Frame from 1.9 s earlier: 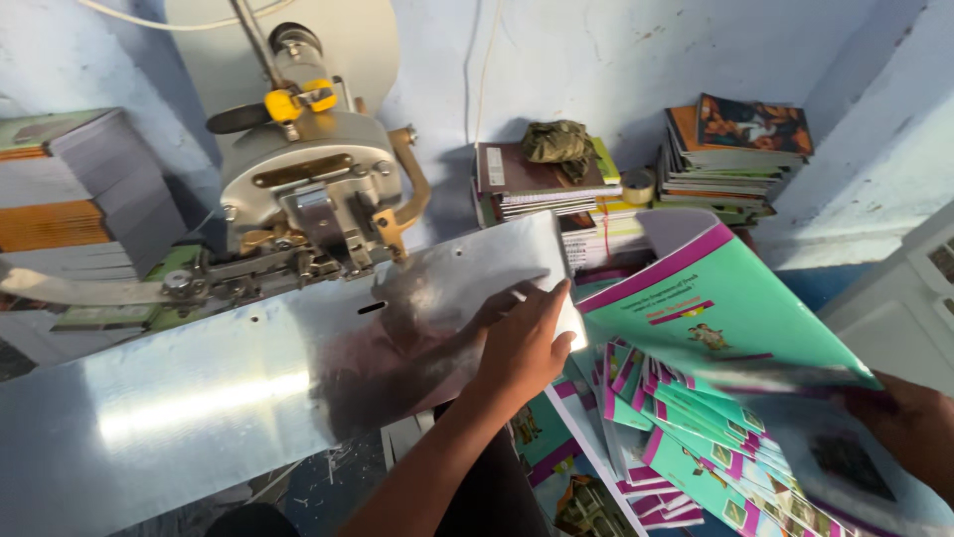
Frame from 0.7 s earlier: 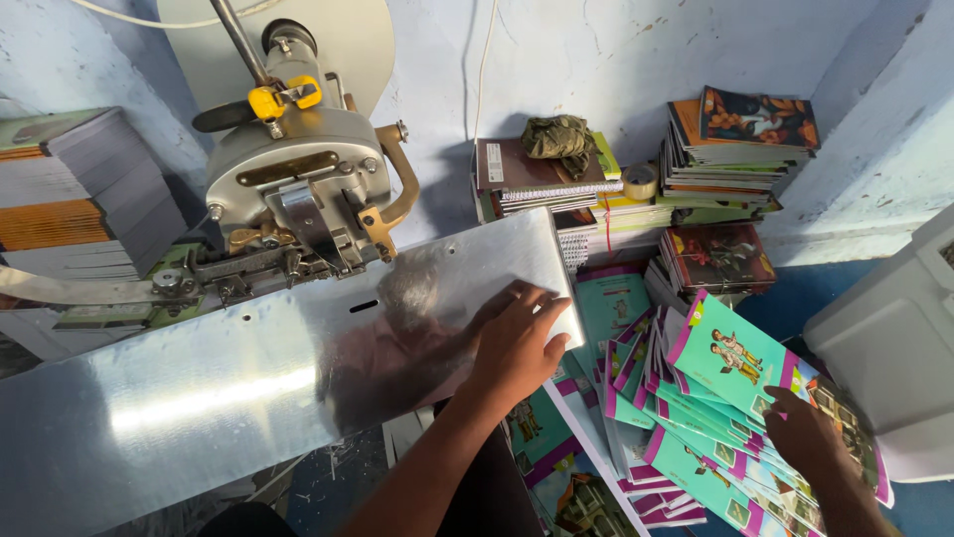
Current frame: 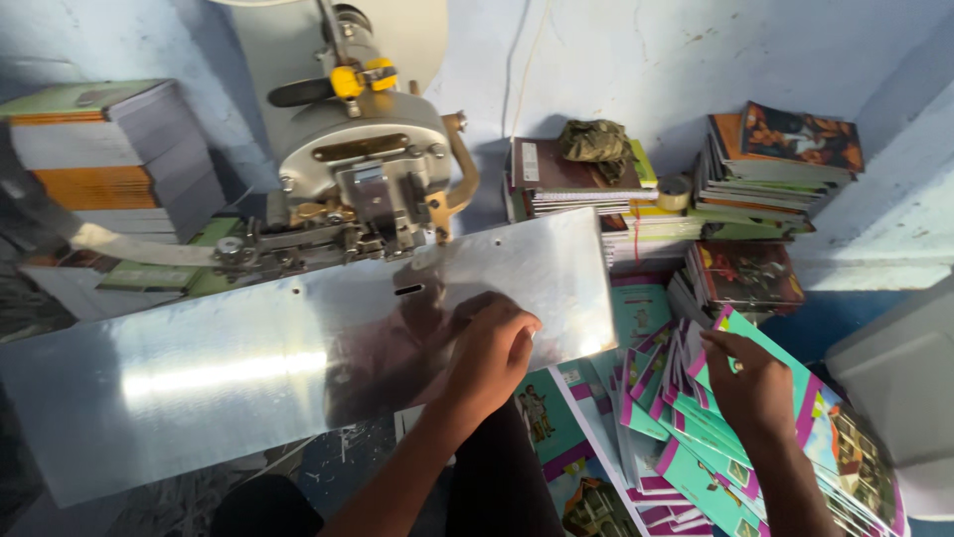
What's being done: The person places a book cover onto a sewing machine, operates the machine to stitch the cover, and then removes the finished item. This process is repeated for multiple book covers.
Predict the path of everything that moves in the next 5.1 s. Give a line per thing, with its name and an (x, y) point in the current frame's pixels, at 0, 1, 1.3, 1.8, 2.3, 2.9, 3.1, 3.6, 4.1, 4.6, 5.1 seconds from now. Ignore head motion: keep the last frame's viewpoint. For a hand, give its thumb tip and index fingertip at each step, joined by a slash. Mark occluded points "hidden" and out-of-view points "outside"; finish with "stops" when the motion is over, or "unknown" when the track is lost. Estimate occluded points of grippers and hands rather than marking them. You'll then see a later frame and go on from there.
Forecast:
left hand: (528, 333)/(534, 325) (270, 371)/(242, 338) (234, 385)/(198, 354) (166, 415)/(125, 385) outside outside outside outside outside outside outside
right hand: (709, 345)/(707, 332) (404, 321)/(379, 298) (310, 330)/(279, 310) (171, 349)/(137, 314) (147, 359)/(118, 315) (144, 364)/(121, 319) (142, 365)/(120, 320) (150, 364)/(131, 319) (118, 412)/(95, 373) outside outside

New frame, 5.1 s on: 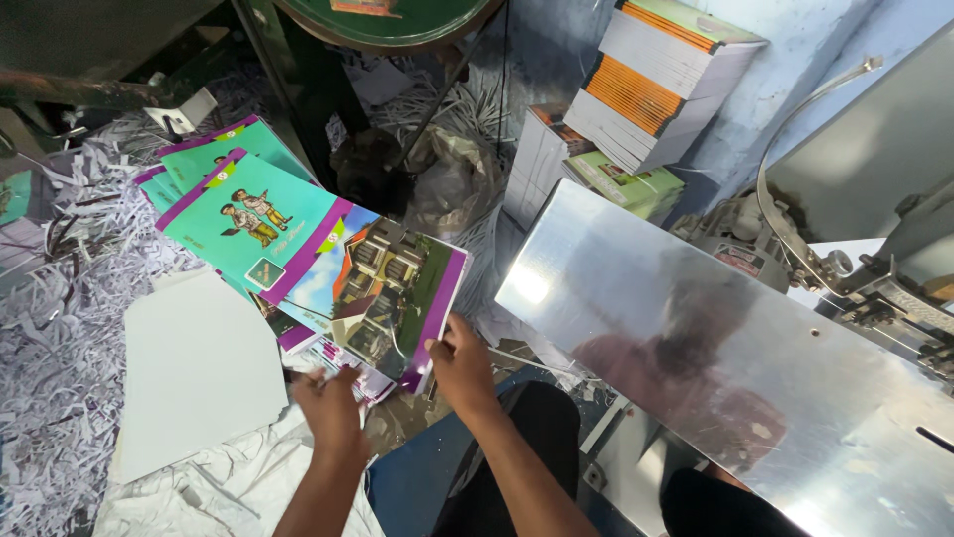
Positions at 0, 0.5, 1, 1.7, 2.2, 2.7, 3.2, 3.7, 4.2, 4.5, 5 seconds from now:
green and blue booklet with purple bands: (310, 261) (357, 267) (391, 271) (406, 276) (428, 279) (460, 283) (511, 303) (516, 302) (511, 304) (514, 299) (521, 292)
left hand: (349, 376)/(323, 374) (449, 270)/(459, 220) (470, 266)/(487, 238) (502, 266)/(491, 248) (529, 259)/(513, 241) (562, 262)/(554, 242) (485, 244)/(490, 227) (415, 225)/(407, 210) (367, 211)/(356, 212) (353, 209)/(346, 186) (306, 241)/(314, 238)
right hand: (428, 342)/(436, 313) (481, 346)/(482, 316) (516, 352)/(522, 319) (536, 348)/(561, 291) (547, 352)/(552, 329) (585, 369)/(569, 369) (667, 400)/(649, 394) (677, 401)/(656, 397) (682, 402)/(661, 403) (684, 403)/(663, 402) (691, 392)/(670, 393)

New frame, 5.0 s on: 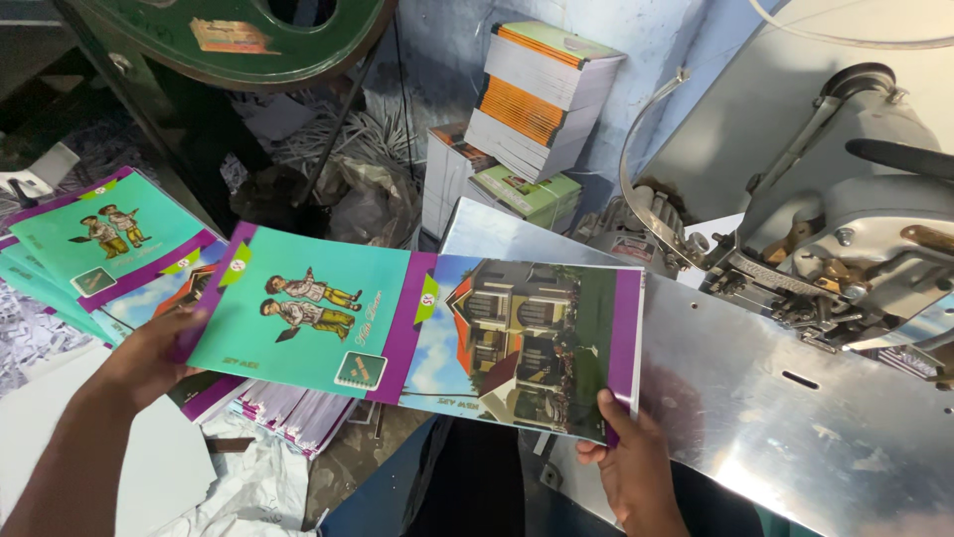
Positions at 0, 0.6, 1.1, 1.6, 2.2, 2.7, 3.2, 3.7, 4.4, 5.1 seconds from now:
green and blue booklet with purple bands: (410, 331) (408, 320) (404, 302) (381, 320) (346, 359) (340, 306) (341, 272) (404, 260) (463, 282) (522, 305)
left hand: (199, 308)/(214, 302) (169, 342)/(169, 317) (159, 273)/(151, 263) (145, 215)/(136, 204) (105, 210)/(100, 199) (80, 219)/(56, 211) (75, 177)/(59, 171) (204, 127)/(183, 116) (317, 156)/(312, 143) (391, 178)/(389, 168)
right hand: (607, 395)/(591, 398) (630, 383)/(618, 376) (620, 413)/(626, 379) (664, 385)/(653, 371) (638, 411)/(611, 362) (609, 384)/(589, 332) (594, 318)/(578, 276) (630, 303)/(622, 283) (681, 347)/(687, 369) (746, 387)/(750, 412)

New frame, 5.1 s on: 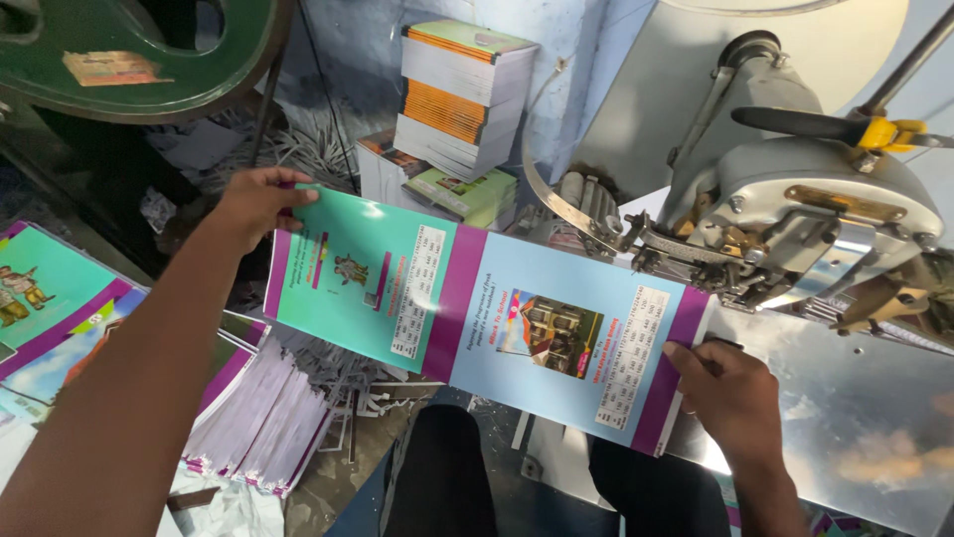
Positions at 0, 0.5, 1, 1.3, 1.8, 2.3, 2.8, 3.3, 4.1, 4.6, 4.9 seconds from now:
green and blue booklet with purple bands: (456, 306) (489, 314) (504, 315) (511, 317) (513, 320) (515, 321) (566, 338) (588, 346) (616, 350) (642, 362) (647, 363)
left hand: (311, 197)/(307, 186) (337, 205)/(333, 195) (354, 205)/(349, 194) (361, 206)/(357, 196) (361, 210)/(357, 200) (364, 211)/(356, 197) (411, 226)/(391, 208) (428, 233)/(409, 211) (450, 238)/(431, 215) (474, 248)/(453, 225) (479, 249)/(458, 225)
right hand: (670, 351)/(678, 374) (717, 354)/(734, 355) (732, 341)/(761, 295) (740, 347)/(767, 303) (743, 346)/(767, 299) (746, 346)/(771, 300) (812, 366)/(845, 332) (843, 372)/(869, 324) (765, 343)/(806, 311) (756, 345)/(784, 304) (764, 347)/(790, 311)

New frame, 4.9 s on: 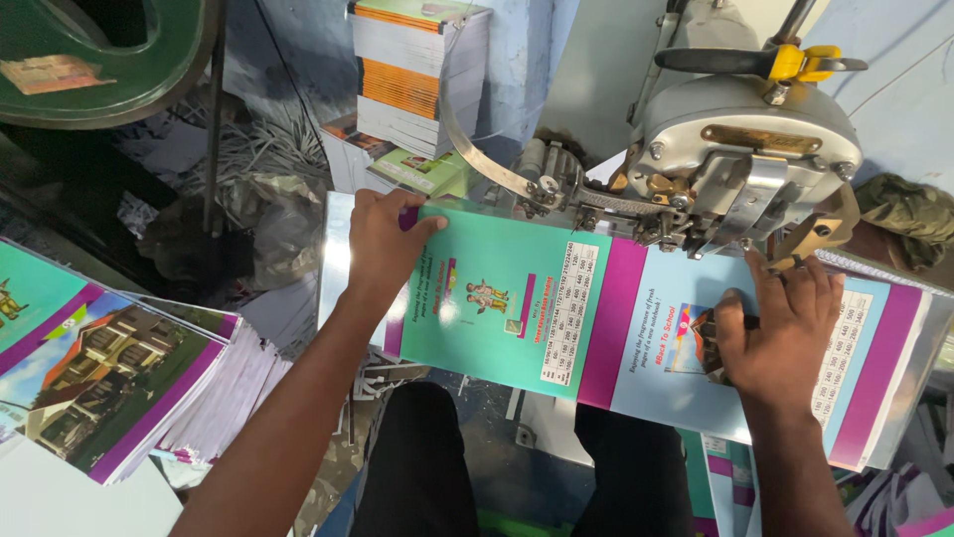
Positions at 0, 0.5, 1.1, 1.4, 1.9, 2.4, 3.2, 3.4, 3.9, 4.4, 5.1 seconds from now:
green and blue booklet with purple bands: (614, 325) (627, 331) (697, 342) (705, 344) (706, 344) (748, 351) (798, 361) (801, 362) (832, 362) (869, 371) (883, 377)
left hand: (441, 225)/(419, 202) (446, 241)/(421, 216) (492, 269)/(489, 237) (501, 270)/(499, 237) (501, 271)/(499, 238) (536, 281)/(535, 248) (578, 290)/(584, 254) (578, 289)/(584, 254) (600, 293)/(606, 257) (634, 302)/(637, 268) (638, 329)/(646, 281)
right hand: (728, 300)/(753, 262) (721, 296)/(760, 257) (720, 302)/(742, 251) (729, 303)/(752, 257) (731, 303)/(753, 251) (703, 298)/(733, 253) (726, 303)/(748, 255) (724, 302)/(746, 254) (696, 279)/(766, 258) (698, 290)/(718, 251) (714, 291)/(729, 253)

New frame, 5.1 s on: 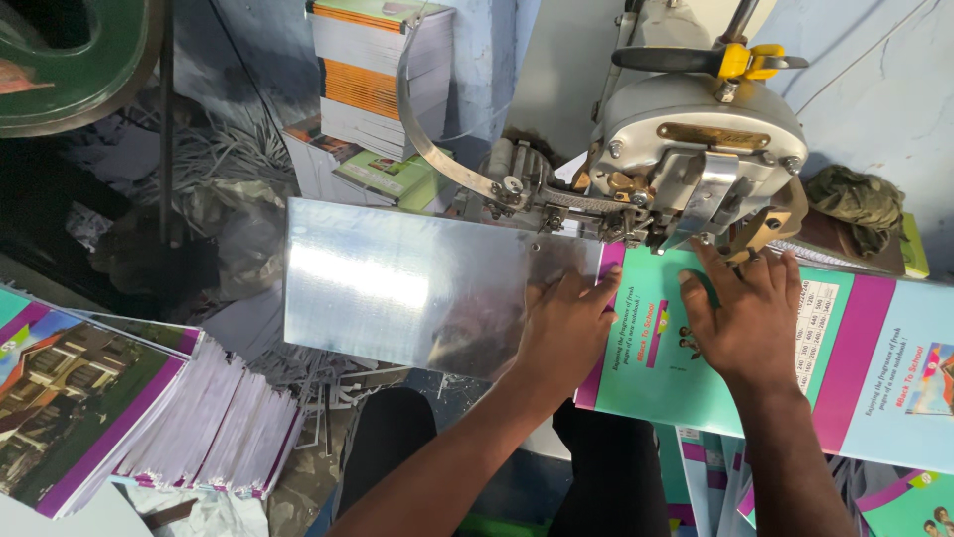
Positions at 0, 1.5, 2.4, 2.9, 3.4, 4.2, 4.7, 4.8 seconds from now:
green and blue booklet with purple bands: (847, 362) (934, 407) outside outside outside outside stops
left hand: (613, 322)/(619, 274) (685, 325)/(704, 282) (774, 441)/(802, 412) (763, 445)/(795, 416) (765, 452)/(793, 418) (775, 445)/(801, 408) (674, 377)/(681, 348) (645, 370)/(654, 339)
right hand: (685, 282)/(699, 244) (935, 379)/(941, 355) outside outside outside outside (825, 368)/(844, 373) (801, 356)/(813, 350)

